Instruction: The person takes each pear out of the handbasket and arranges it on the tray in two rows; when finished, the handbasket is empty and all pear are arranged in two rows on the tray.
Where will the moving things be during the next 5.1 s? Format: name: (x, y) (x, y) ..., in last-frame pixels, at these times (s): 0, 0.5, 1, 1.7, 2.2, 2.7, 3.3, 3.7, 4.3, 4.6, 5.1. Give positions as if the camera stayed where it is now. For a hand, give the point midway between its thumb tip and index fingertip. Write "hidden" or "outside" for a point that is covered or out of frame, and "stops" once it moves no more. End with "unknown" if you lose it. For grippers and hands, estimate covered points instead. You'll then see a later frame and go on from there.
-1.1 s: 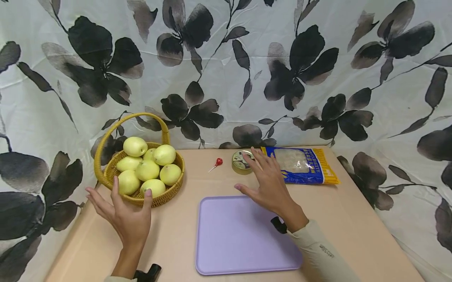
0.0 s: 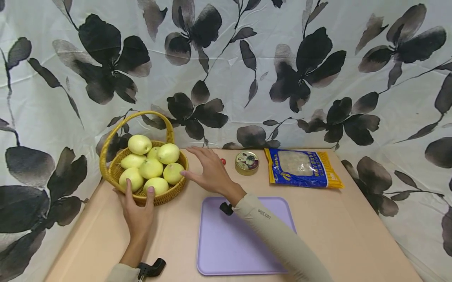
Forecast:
pale green oval pear: (168, 154) (168, 154) (167, 154) (165, 151) (175, 157) (199, 182) (210, 206) stops
right hand: (181, 161) (168, 151) (162, 152) (159, 150) (169, 156) (195, 184) (204, 210) (203, 209) (187, 175) (177, 168) (168, 170)

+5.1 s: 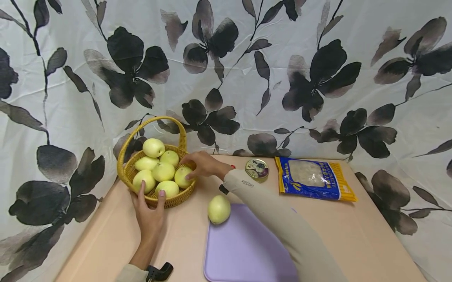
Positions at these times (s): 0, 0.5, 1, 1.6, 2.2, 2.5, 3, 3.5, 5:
round green pear: (184, 177) (183, 177) (186, 171) (212, 174) (243, 192) (245, 206) (242, 209) stops
right hand: (180, 173) (178, 178) (181, 170) (209, 172) (240, 191) (240, 204) (238, 208) (228, 190) (154, 165)

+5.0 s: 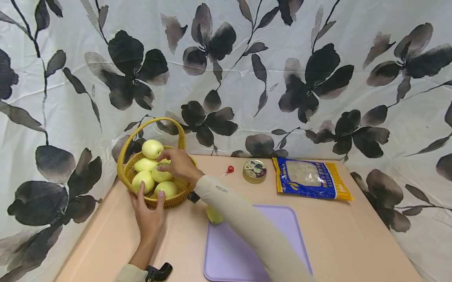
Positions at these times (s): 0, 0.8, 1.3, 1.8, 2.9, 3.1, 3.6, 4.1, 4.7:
green pear with stem: (161, 173) (164, 169) (183, 167) (211, 170) (267, 196) (268, 203) (265, 210) stops
right hand: (154, 165) (159, 159) (178, 156) (208, 158) (268, 185) (269, 193) (265, 203) (255, 195) (211, 176)

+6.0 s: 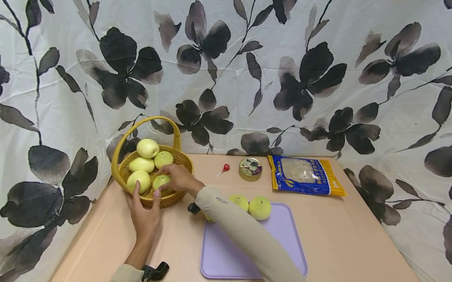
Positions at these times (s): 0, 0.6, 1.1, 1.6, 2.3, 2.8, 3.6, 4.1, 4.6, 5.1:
round green pear: (162, 184) (165, 178) (175, 174) (199, 170) (250, 170) (283, 183) (286, 209) stops
right hand: (156, 183) (157, 175) (166, 172) (192, 167) (246, 167) (279, 179) (282, 204) (280, 202) (260, 181) (207, 173)

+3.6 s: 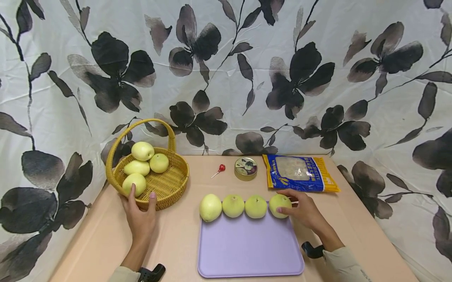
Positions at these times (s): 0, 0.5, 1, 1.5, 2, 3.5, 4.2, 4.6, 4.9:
large pale green pear: (143, 151) (143, 151) (143, 151) (143, 151) (143, 151) (173, 177) (165, 182) (165, 180) (169, 185)
right hand: (276, 202) (274, 200) (254, 179) (201, 173) (163, 161) (162, 172) (158, 181) (158, 179) (162, 185)

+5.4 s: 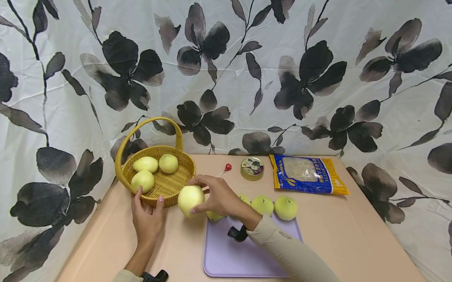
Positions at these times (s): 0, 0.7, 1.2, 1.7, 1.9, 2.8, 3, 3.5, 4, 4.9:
large pale green pear: (191, 201) (210, 234) (215, 239) stops
round green pear: (168, 164) (168, 164) (168, 164) (168, 164) (168, 164) (168, 164) (168, 164) (166, 163) (163, 173) (166, 175)
right hand: (186, 201) (204, 234) (209, 239) (206, 228) (199, 213) (160, 161) (159, 158) (161, 161) (158, 173) (160, 177)

